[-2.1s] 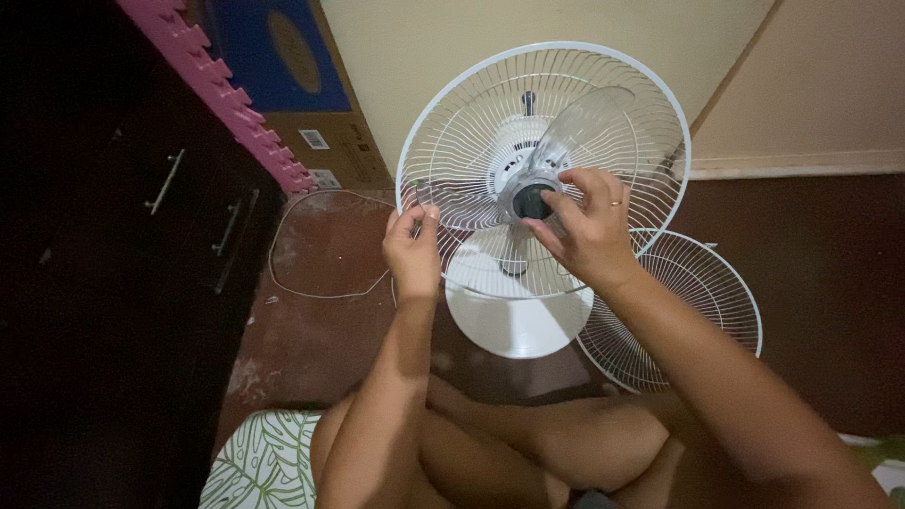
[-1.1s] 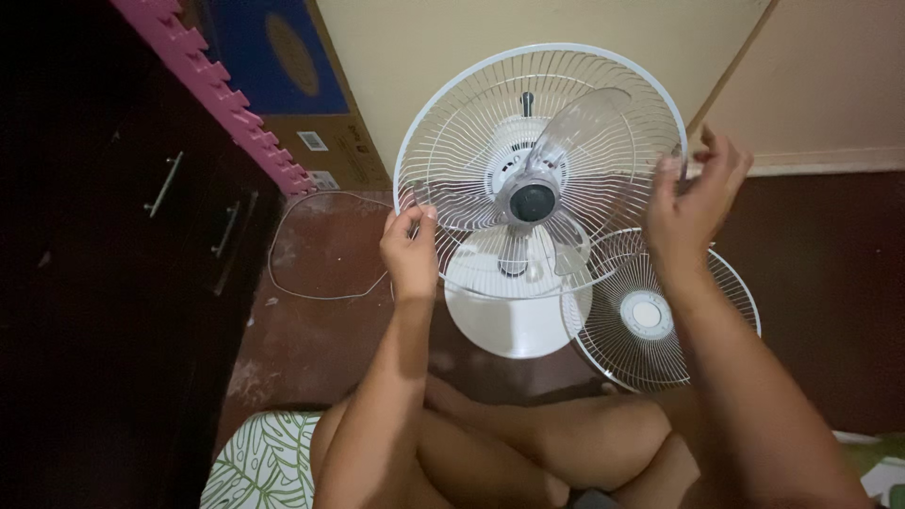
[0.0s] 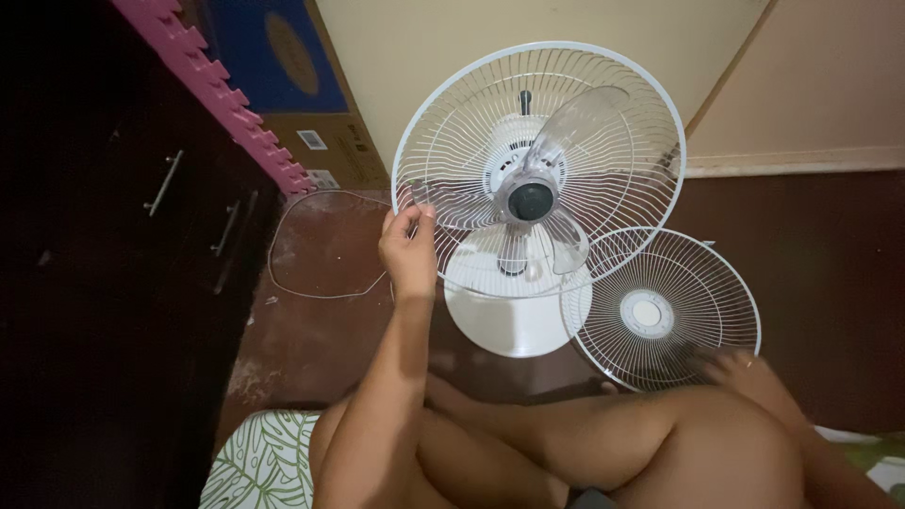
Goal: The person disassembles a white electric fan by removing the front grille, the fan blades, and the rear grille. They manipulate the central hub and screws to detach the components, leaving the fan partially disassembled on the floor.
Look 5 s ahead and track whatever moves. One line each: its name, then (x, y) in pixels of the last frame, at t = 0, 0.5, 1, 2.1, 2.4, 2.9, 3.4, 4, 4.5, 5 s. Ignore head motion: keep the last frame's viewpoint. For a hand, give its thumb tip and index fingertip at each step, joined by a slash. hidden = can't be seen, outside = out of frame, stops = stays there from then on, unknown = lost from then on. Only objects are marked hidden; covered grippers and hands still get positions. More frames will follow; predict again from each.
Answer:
white wire front fan grille: (659, 310) (661, 310) (700, 299) (599, 275) (569, 253) (531, 283) (535, 225) (534, 185) stops
left hand: (430, 209)/(428, 212) (430, 210)/(426, 212) (430, 210)/(428, 212) (407, 220)/(401, 212) (364, 276)/(392, 258) (375, 288)/(400, 273) (380, 276)/(418, 254) (383, 249)/(414, 231) (382, 242)/(413, 242) (385, 247)/(416, 231)
right hand: (704, 378)/(700, 361) (711, 390)/(708, 380) (757, 323)/(751, 313) (739, 203)/(722, 211) (733, 218)/(717, 226) (681, 247)/(661, 251) (659, 219)/(698, 162) (644, 153)/(673, 108) (645, 158)/(673, 114) (646, 158)/(672, 115)

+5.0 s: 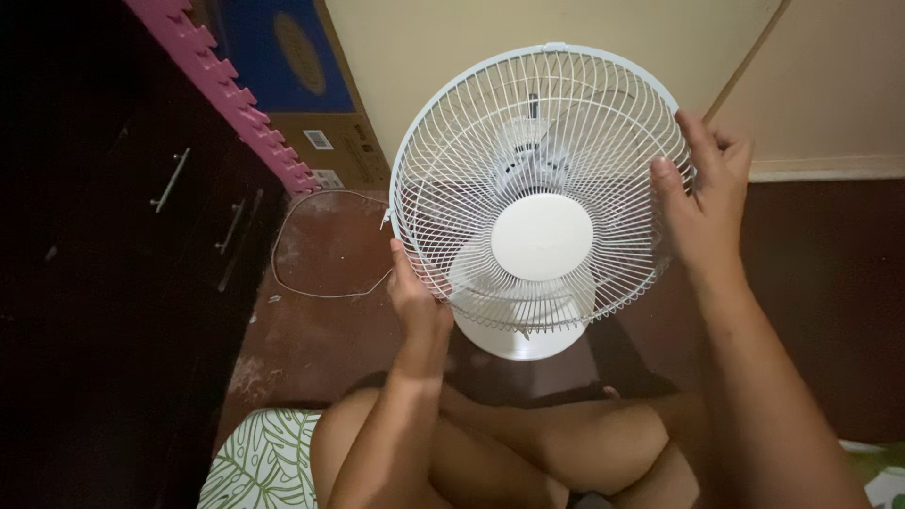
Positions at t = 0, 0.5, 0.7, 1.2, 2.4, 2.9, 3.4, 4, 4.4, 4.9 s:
left hand: (392, 245)/(423, 230) (403, 244)/(426, 254) (405, 249)/(420, 248) (407, 245)/(402, 232) (436, 227)/(403, 205) (463, 230)/(400, 207) stops
right hand: (656, 161)/(683, 119) (654, 166)/(683, 119) (652, 167)/(684, 119) (650, 167)/(694, 119) (654, 164)/(694, 125) (648, 167)/(692, 122) (708, 186)/(715, 173) (706, 199)/(691, 181) (694, 199)/(682, 184) (712, 190)/(682, 181)

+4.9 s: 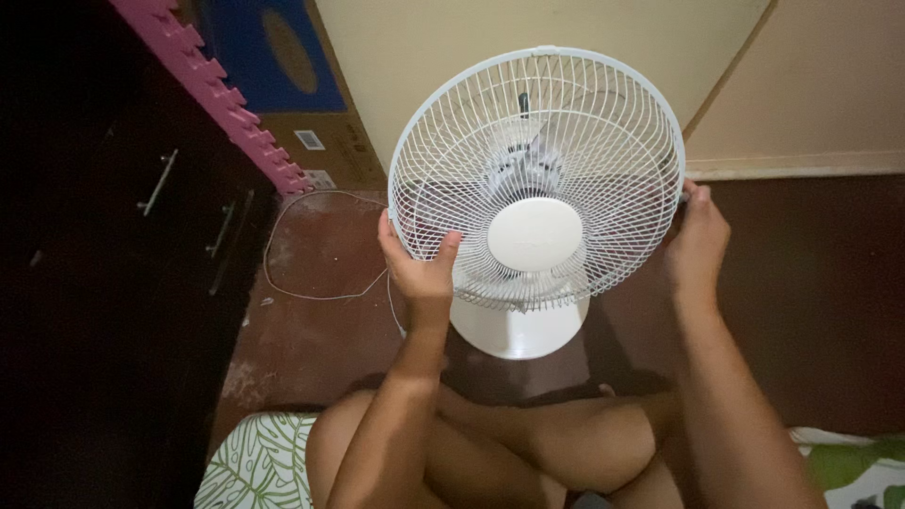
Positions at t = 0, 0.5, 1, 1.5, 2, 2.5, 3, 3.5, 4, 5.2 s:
left hand: (458, 231)/(390, 208) (459, 231)/(393, 207) (452, 242)/(383, 229) (499, 291)/(514, 320) (492, 293)/(510, 304) (479, 285)/(484, 285) (436, 227)/(375, 196) (435, 228)/(391, 195) (372, 253)/(373, 224) (357, 256)/(364, 230)
right hand: (705, 187)/(675, 178) (604, 112)/(638, 38) (531, 136)/(568, 34) (530, 136)/(567, 38) (529, 135)/(566, 41) (527, 138)/(567, 41) (537, 136)/(581, 38) (640, 178)/(693, 125) (744, 218)/(730, 177) (738, 249)/(706, 223)

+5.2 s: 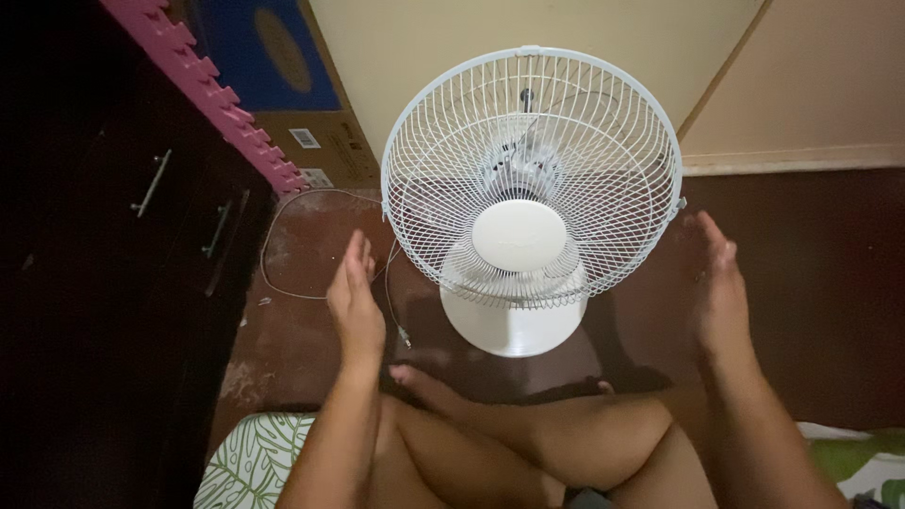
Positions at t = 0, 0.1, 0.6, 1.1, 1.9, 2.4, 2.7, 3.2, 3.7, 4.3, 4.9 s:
left hand: (350, 260)/(357, 233) (351, 240)/(355, 216) (392, 203)/(389, 185) (422, 214)/(395, 197) (418, 223)/(392, 194) (392, 231)/(387, 201) (384, 231)/(385, 203) (398, 268)/(383, 246) (534, 311)/(511, 312) (524, 311)/(516, 313) (400, 255)/(407, 239)
right hand: (729, 247)/(699, 221) (721, 224)/(696, 204) (691, 186)/(659, 174) (682, 180)/(650, 175) (694, 183)/(658, 178) stops

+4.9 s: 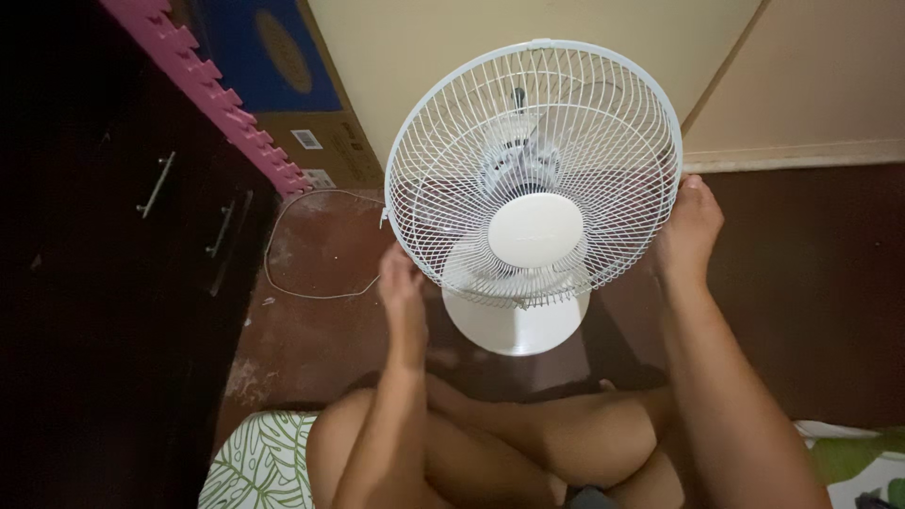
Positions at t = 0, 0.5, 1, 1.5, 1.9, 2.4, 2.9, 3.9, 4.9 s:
white wire front fan grille: (534, 178) (531, 178) (536, 172) (532, 248) (512, 378) (535, 383) (562, 377) (659, 296) (673, 304)
left hand: (401, 254)/(408, 237) (405, 226)/(379, 193) (405, 222)/(376, 188) (394, 290)/(372, 256) (355, 345)/(384, 322) (414, 368)/(400, 323) (447, 367)/(433, 323) (461, 347)/(459, 332) (456, 346)/(457, 333)
right hand: (695, 180)/(661, 178) (686, 180)/(659, 170) (697, 179)/(666, 161) (709, 256)/(679, 234) (673, 333)/(650, 341) (658, 346)/(642, 353) (661, 344)/(666, 339) (757, 333)/(761, 335) (751, 368)/(744, 365)

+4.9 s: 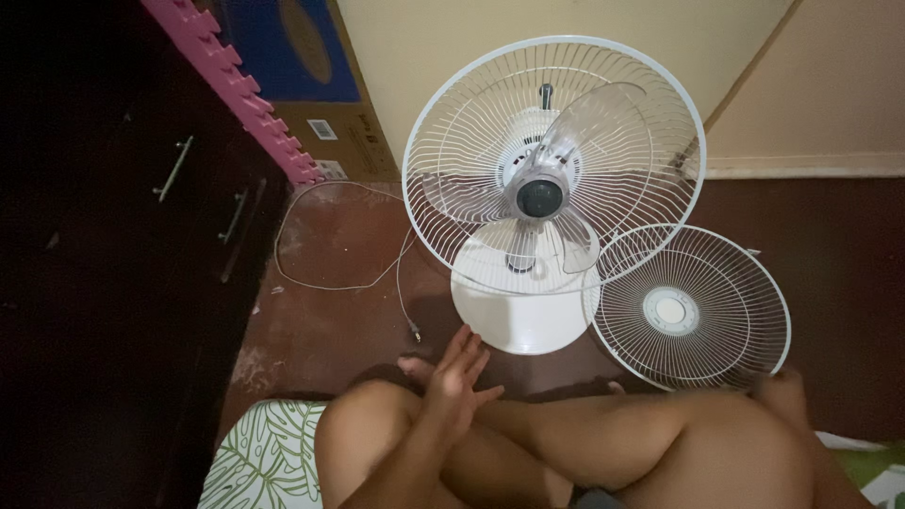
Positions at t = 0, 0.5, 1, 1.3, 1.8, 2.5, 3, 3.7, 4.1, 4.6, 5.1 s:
left hand: (466, 341)/(466, 329) (440, 301)/(438, 290) (438, 215)/(437, 212) (446, 209)/(445, 213) (448, 214)/(444, 218) stops
right hand: (759, 375)/(752, 373) (763, 373)/(760, 371) (764, 373)/(771, 367) (760, 366)/(763, 366) (764, 288)/(799, 270) (552, 223)/(531, 194) (538, 218)/(548, 191) (528, 217)/(561, 192) (540, 221)/(556, 195) (529, 220)/(563, 194) (534, 214)/(563, 194)

